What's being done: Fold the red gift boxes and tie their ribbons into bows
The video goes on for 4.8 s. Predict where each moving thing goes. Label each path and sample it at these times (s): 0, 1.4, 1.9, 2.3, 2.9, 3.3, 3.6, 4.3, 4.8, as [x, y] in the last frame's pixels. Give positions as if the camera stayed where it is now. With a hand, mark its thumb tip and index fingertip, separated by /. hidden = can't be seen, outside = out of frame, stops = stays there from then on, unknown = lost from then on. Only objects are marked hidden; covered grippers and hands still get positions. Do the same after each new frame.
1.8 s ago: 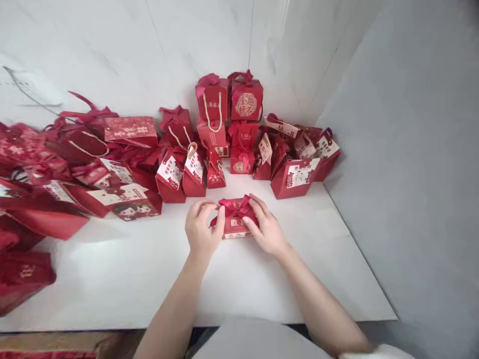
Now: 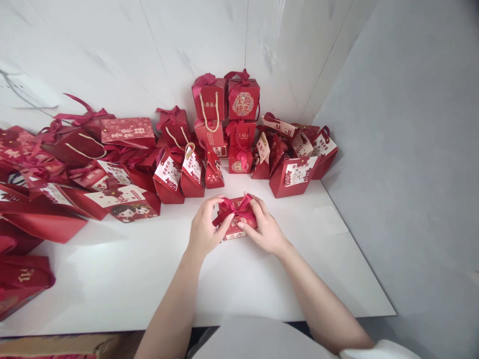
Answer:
left hand: [230, 215]/[225, 200] [239, 222]/[227, 190] [224, 208]/[226, 193] [221, 207]/[220, 199] [220, 206]/[221, 199] [229, 214]/[220, 197] [233, 214]/[225, 200] stops
right hand: [240, 223]/[244, 195] [241, 224]/[251, 191] [236, 231]/[244, 199] [233, 233]/[238, 205] [233, 233]/[238, 205] [234, 237]/[239, 207] [241, 228]/[244, 199] [245, 217]/[243, 196] [244, 218]/[242, 200]

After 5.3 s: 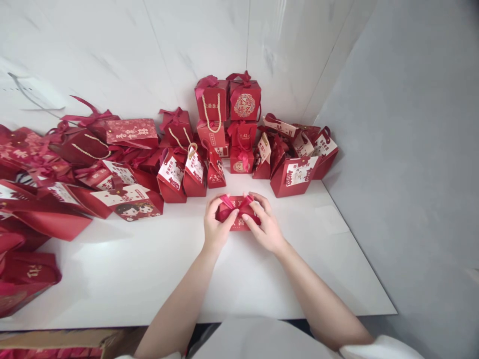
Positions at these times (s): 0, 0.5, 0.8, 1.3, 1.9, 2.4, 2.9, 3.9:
red gift box with white double-happiness label and bow: [238, 213] [240, 209] [239, 210] [239, 212] [239, 214] [241, 203] [236, 199] [236, 198]
left hand: [236, 209]/[229, 196] [229, 205]/[225, 195] [223, 201]/[219, 199] [222, 204]/[216, 216] [217, 222]/[213, 197] [231, 212]/[230, 196] [221, 201]/[225, 198] [219, 200]/[224, 195]
right hand: [245, 216]/[244, 195] [253, 209]/[249, 201] [264, 198]/[264, 200] [256, 210]/[262, 217] [264, 213]/[261, 190] [252, 208]/[250, 191] [253, 208]/[249, 190] [252, 207]/[254, 190]

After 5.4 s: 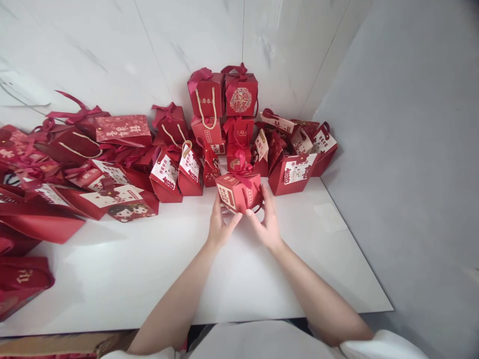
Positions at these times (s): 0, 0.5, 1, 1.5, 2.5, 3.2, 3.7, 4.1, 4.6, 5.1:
red gift box with white double-happiness label and bow: [239, 192] [236, 199] [238, 200] [231, 198] [237, 200] [242, 202] [241, 203] [238, 203] stops
right hand: [249, 210]/[265, 185] [250, 205]/[251, 188] [251, 206]/[255, 187] [260, 201]/[257, 191] [262, 200]/[257, 185] [261, 198]/[256, 190] [264, 198]/[260, 194] [260, 202]/[258, 195] [256, 211]/[254, 191] [248, 221]/[252, 189]

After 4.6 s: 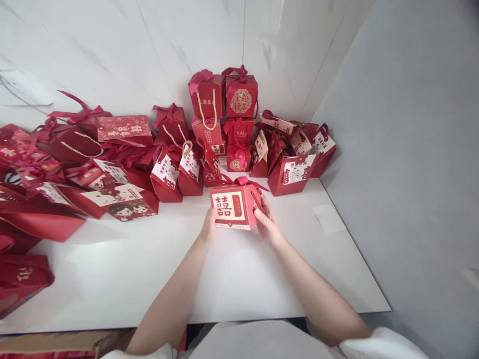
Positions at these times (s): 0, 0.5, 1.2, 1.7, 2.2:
red gift box with white double-happiness label and bow: [235, 205] [235, 204] [224, 207] [221, 212] [205, 238]
left hand: [213, 205]/[227, 199] [208, 200]/[224, 197] [217, 201]/[216, 190] [192, 193]/[195, 193] [220, 215]/[194, 214]
right hand: [254, 210]/[253, 191] [246, 220]/[251, 189] [253, 213]/[253, 192] [252, 205]/[247, 191] [259, 198]/[256, 193]

